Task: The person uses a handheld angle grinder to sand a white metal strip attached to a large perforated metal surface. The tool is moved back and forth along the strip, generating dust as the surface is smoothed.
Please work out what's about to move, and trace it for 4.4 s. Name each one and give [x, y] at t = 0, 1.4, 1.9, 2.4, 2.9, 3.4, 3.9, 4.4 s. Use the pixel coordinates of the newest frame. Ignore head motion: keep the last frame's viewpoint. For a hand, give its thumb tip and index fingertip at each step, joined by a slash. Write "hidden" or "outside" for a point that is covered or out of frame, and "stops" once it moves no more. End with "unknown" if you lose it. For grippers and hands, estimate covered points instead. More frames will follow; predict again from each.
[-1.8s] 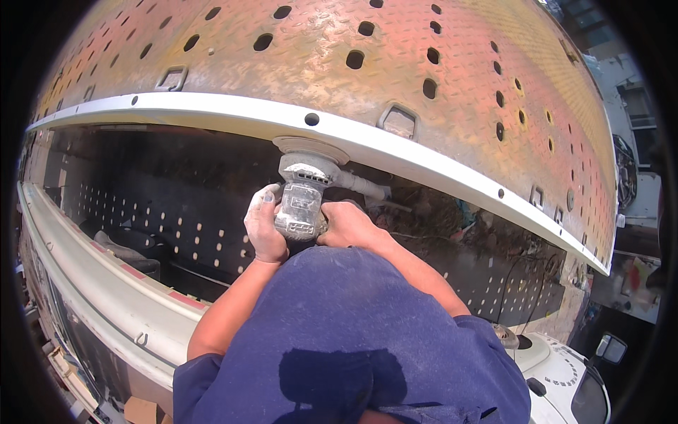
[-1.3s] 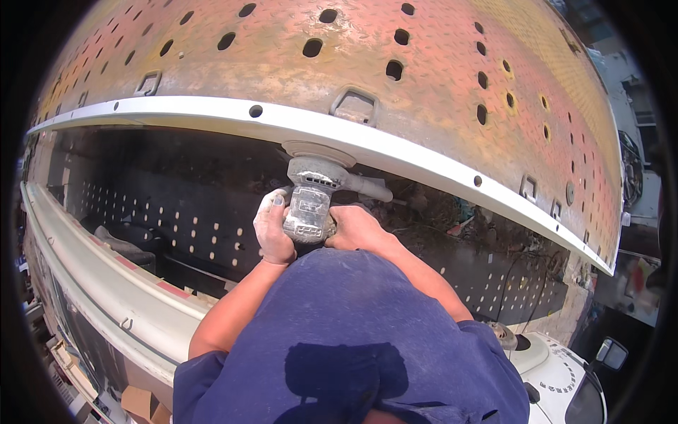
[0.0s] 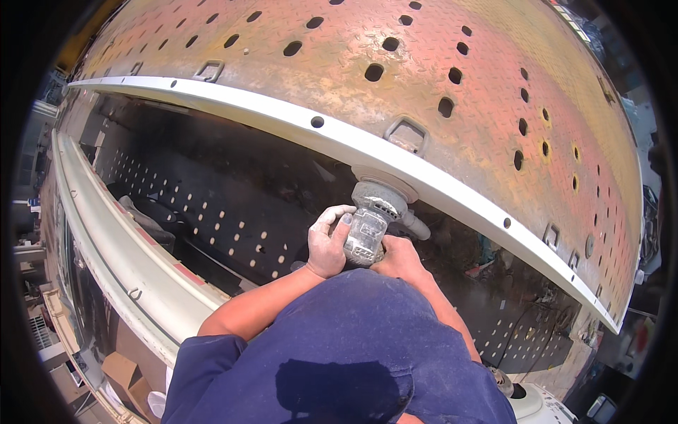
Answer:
dusty gray handheld power sander: [373, 213] [262, 163] [248, 158] [274, 170] [327, 196] [334, 199] [267, 171] [229, 156]
left hand: [348, 217]/[353, 210] [229, 163]/[242, 163] [211, 158]/[226, 156] [235, 167]/[252, 166] [292, 191]/[304, 185] [300, 194]/[309, 185] [227, 160]/[244, 160] [201, 154]/[220, 158]
right hand: [366, 263]/[372, 250] [262, 211]/[273, 203] [253, 206]/[265, 197] [281, 218]/[290, 209] [324, 243]/[335, 236] [330, 246]/[340, 239] [270, 208]/[280, 197] [246, 193]/[250, 182]

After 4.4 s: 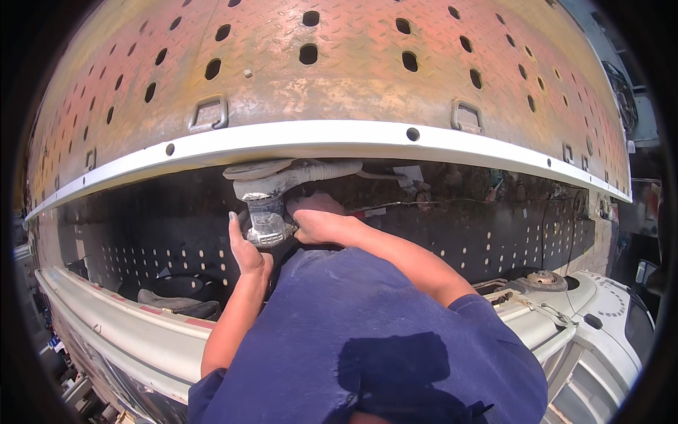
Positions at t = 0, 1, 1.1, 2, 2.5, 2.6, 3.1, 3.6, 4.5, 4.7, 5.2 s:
dusty gray handheld power sander: [264, 200] [345, 192] [320, 191] [277, 195] [257, 196] [253, 195] [244, 197] [241, 201] [271, 193] [273, 198] [276, 196]
left hand: [232, 214]/[250, 206] [334, 205]/[335, 197] [307, 205]/[309, 199] [237, 227]/[253, 214] [224, 226]/[237, 214] [221, 226]/[234, 215] [208, 227]/[225, 215] [206, 228]/[224, 217] [232, 226]/[252, 213] [238, 226]/[256, 215] [237, 226]/[259, 212]
right hand: [306, 229]/[301, 215] [370, 230]/[370, 214] [349, 227]/[345, 205] [297, 244]/[303, 226] [282, 245]/[287, 224] [281, 244]/[285, 222] [272, 244]/[273, 222] [269, 246]/[272, 227] [301, 244]/[299, 223] [302, 245]/[298, 226] [308, 247]/[302, 226]

